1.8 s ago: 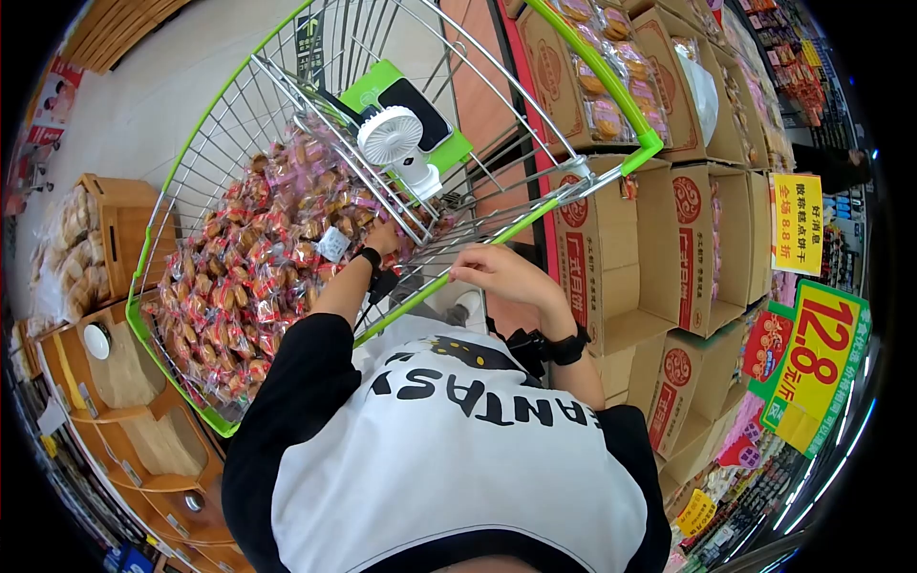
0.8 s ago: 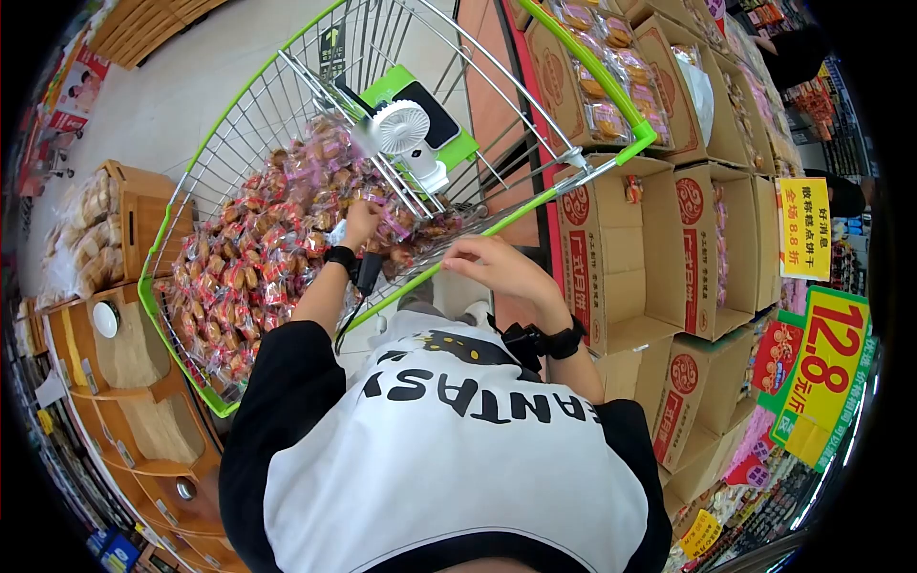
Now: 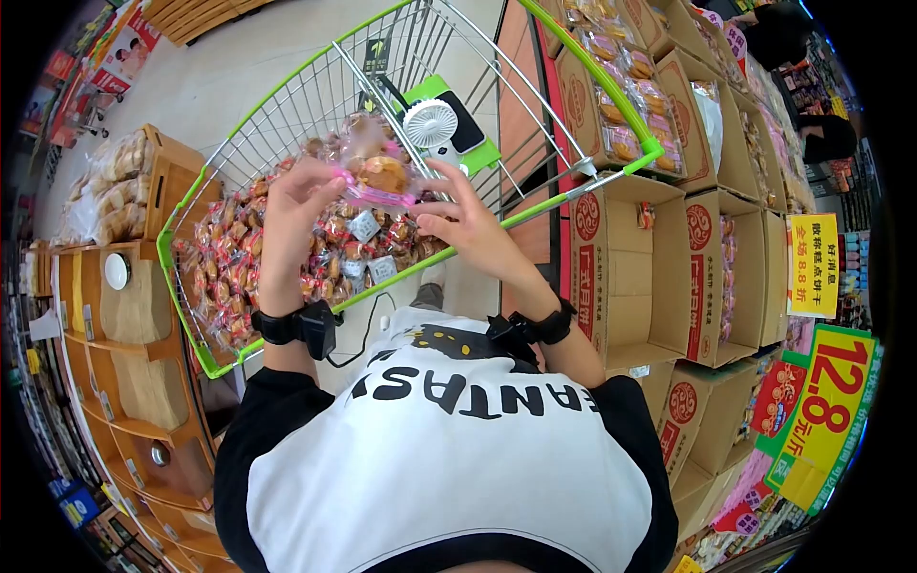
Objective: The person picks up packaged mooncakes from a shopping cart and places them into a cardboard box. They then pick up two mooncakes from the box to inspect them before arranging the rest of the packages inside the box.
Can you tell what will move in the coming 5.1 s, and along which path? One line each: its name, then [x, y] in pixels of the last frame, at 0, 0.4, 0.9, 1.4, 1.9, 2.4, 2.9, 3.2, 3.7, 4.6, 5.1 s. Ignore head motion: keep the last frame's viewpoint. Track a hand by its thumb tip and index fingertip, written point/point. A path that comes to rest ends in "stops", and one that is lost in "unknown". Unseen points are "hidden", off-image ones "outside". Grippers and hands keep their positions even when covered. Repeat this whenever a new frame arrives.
pink-wrapped mooncake: [367, 145] [432, 162] [443, 175] [477, 209] [527, 261] [592, 339] [651, 338] [680, 323] [730, 333] [787, 327] [744, 312]
pink-wrapped mooncake: [380, 178] [447, 200] [463, 226] [528, 239] [568, 288] [621, 358] [655, 351] [684, 341] [727, 357] [794, 397] [741, 339]
left hand: [341, 179]/[344, 173] [403, 197]/[409, 185] [419, 186]/[399, 191] [452, 194]/[455, 171] [520, 260]/[524, 231] [585, 345]/[594, 307] [638, 329]/[645, 315] [669, 312]/[674, 297] [714, 324]/[726, 306] [774, 320]/[791, 310] [726, 307]/[740, 307]
right hand: [421, 214]/[428, 166] [444, 215]/[452, 189] [461, 242]/[470, 214] [530, 246]/[534, 228] [567, 294]/[573, 281] [616, 363]/[617, 340] [643, 355]/[664, 328] [667, 348]/[692, 317] [710, 359]/[731, 344] [782, 399]/[797, 402] [733, 341]/[745, 338]

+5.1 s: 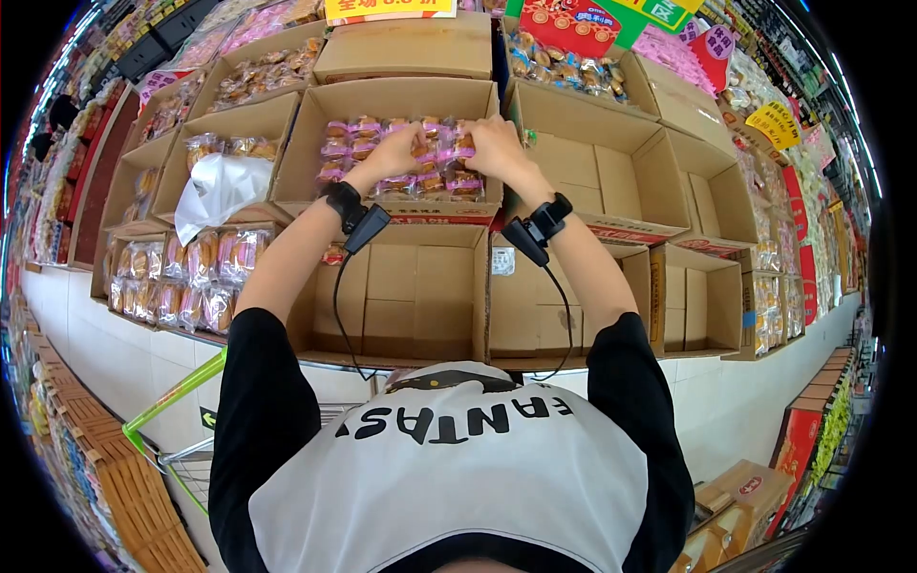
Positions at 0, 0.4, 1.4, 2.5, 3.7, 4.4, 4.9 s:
pink-wrapped mooncake: [424, 145] [434, 158] [435, 167] [427, 177] stops
pink-wrapped mooncake: [464, 145] [457, 162] [459, 170] [466, 176] [461, 187] stops
left hand: [422, 165]/[422, 138] [427, 167]/[433, 147] [432, 172]/[438, 167] [423, 159]/[432, 153] [355, 331]/[350, 318] [300, 473]/[325, 475] [328, 562]/[340, 548]
right hand: [468, 157]/[465, 130] [465, 159]/[464, 152] [470, 174]/[463, 154] [466, 176]/[468, 171] [404, 334]/[392, 332] [314, 469]/[340, 470] [356, 533]/[354, 527]

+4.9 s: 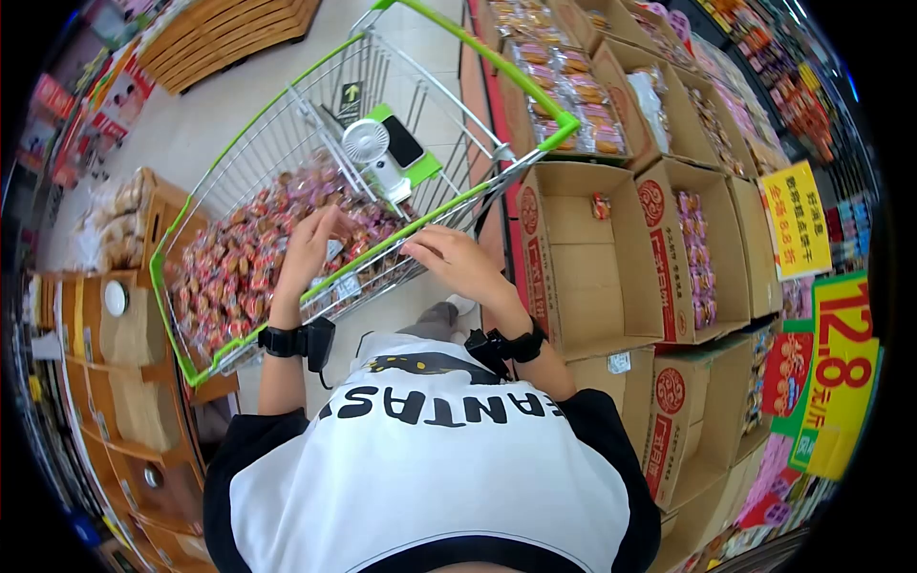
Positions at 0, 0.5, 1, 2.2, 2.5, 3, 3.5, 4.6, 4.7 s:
left hand: [334, 205]/[349, 223] [299, 234]/[312, 248] [303, 206]/[310, 221] [403, 247]/[395, 227] [412, 251]/[401, 232] [422, 258]/[415, 255] [391, 218]/[397, 218] [337, 186]/[340, 179] [334, 170]/[347, 174]
right hand: [414, 245]/[409, 242] [395, 270]/[394, 267] [351, 227]/[352, 224] [358, 240]/[361, 239] [362, 238]/[366, 237] [359, 237]/[366, 235] [356, 239]/[363, 237] [353, 225]/[349, 171] [360, 220]/[362, 167]

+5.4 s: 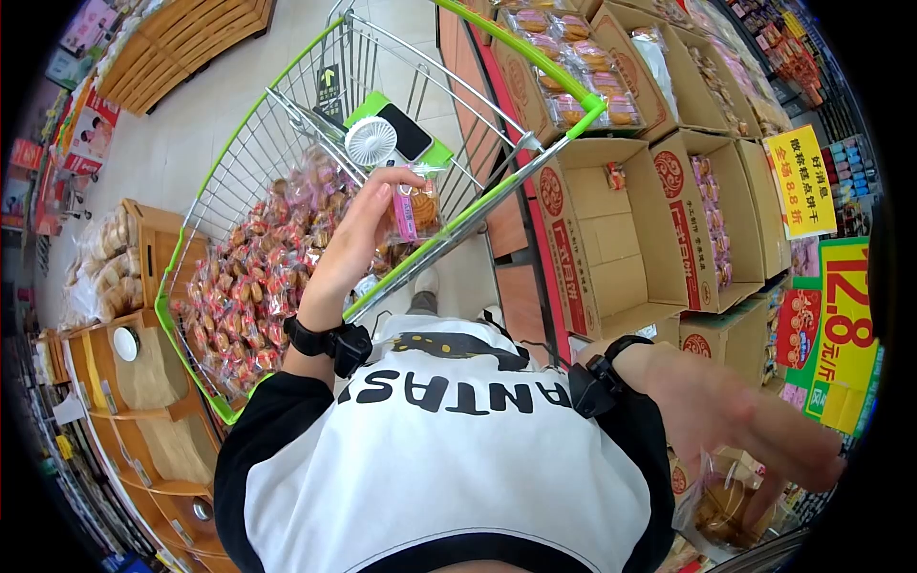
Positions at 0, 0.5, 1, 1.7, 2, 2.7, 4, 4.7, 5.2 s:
pink-wrapped mooncake: [414, 211] [425, 211] [427, 207] [460, 174] [481, 179] [651, 270] [736, 178] [694, 172] [683, 170]
pink-wrapped mooncake: [721, 509] [727, 519] [726, 523] [544, 215] [550, 224] [678, 307] [768, 260] [720, 213] [700, 196]
left hand: [385, 179]/[418, 178] [399, 179]/[432, 179] [408, 185]/[435, 177] [444, 172]/[424, 116] [465, 180]/[455, 149] [651, 301]/[655, 205] [732, 186]/[745, 177] [689, 168]/[702, 173] [669, 167]/[675, 172]
right hand: [791, 461]/[797, 504] [692, 482]/[725, 486] [696, 503]/[730, 496] [532, 260]/[562, 193] [538, 251]/[566, 196] [665, 325]/[691, 288] [764, 259]/[775, 262] [714, 216]/[726, 213] [690, 203]/[697, 201]

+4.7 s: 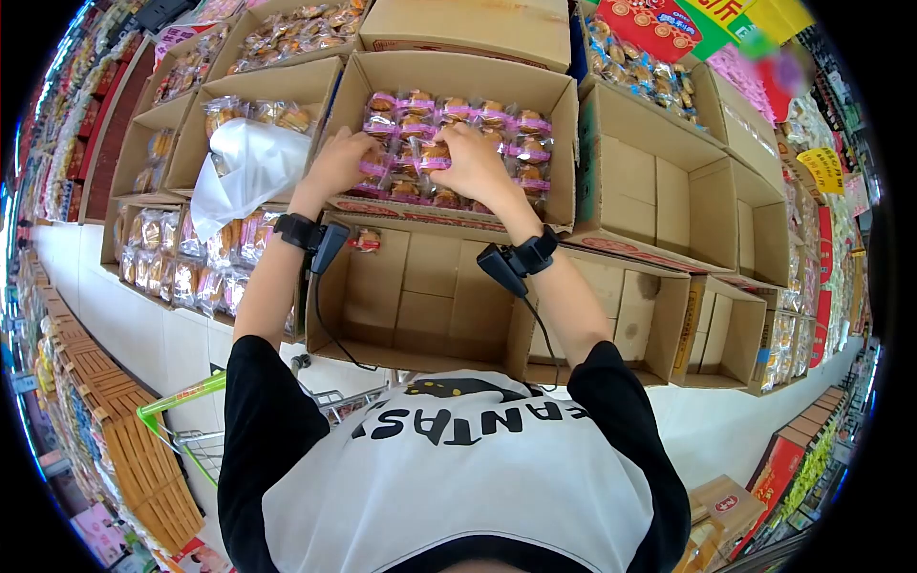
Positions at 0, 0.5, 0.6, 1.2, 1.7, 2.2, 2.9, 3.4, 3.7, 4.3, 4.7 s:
pink-wrapped mooncake: [434, 155] [409, 157] stops
left hand: [363, 170]/[375, 148] [362, 180]/[373, 168] [362, 178]/[372, 169] [363, 183]/[370, 173] [361, 191]/[369, 187] [364, 195]/[374, 187] [360, 192]/[365, 189] [361, 188]/[366, 188] [364, 186]/[377, 186] stops
right hand: [435, 171]/[438, 140] [411, 182]/[414, 163] [410, 182]/[411, 167] [405, 189]/[406, 178] [405, 196]/[407, 188] [404, 195]/[402, 191] [402, 192]/[398, 180] [402, 194]/[402, 194] stops

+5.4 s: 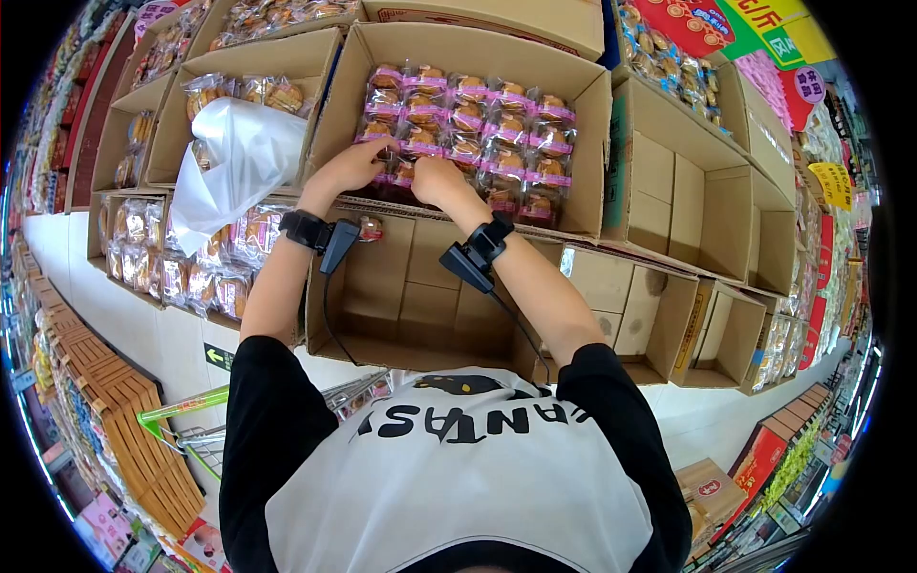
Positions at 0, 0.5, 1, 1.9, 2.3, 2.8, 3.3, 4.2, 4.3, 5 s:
left hand: [381, 161]/[397, 144] [380, 164]/[393, 149] [366, 166]/[368, 169] [350, 114]/[355, 102] [374, 215]/[373, 199] [364, 384]/[364, 375] [366, 517]/[364, 504] [341, 521]/[339, 512] [339, 510]/[337, 501] [326, 479]/[321, 472]
right hand: [420, 177]/[423, 177] [418, 181]/[420, 182] [418, 183]/[420, 180] [427, 209]/[425, 203] [434, 336]/[421, 335] [424, 429]/[417, 426] [391, 511]/[388, 498] [385, 527]/[384, 517] [382, 525]/[381, 516] [365, 512]/[364, 505]

